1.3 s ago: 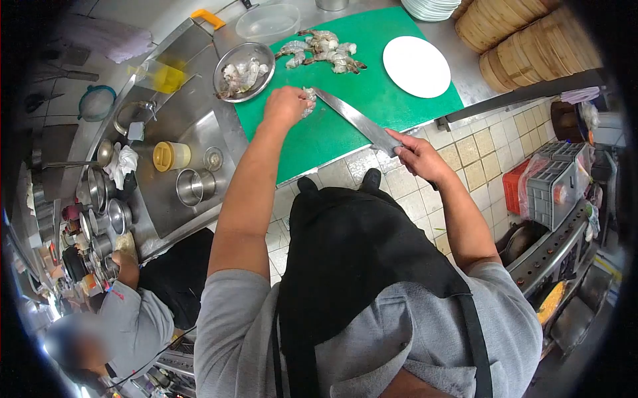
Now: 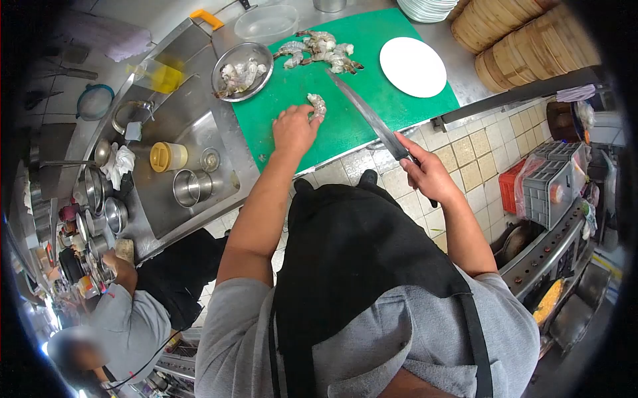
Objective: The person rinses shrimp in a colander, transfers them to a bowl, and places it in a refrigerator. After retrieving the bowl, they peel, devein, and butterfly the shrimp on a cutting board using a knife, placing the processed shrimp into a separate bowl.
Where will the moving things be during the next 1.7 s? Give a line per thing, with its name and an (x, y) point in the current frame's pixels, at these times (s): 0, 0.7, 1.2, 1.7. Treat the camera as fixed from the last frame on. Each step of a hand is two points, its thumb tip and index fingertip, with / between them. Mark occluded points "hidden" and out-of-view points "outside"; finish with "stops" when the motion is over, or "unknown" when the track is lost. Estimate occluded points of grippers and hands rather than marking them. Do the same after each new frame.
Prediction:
large kitchen knife: (381, 130) (381, 134) (361, 116) (355, 115)
raw peeled shrimp: (318, 105) (339, 108) stops
left hand: (318, 120)/(312, 106) (331, 118)/(327, 113) stops
right hand: (402, 164)/(395, 134) (411, 170)/(399, 142) (391, 150)/(376, 121) (383, 144)/(369, 119)

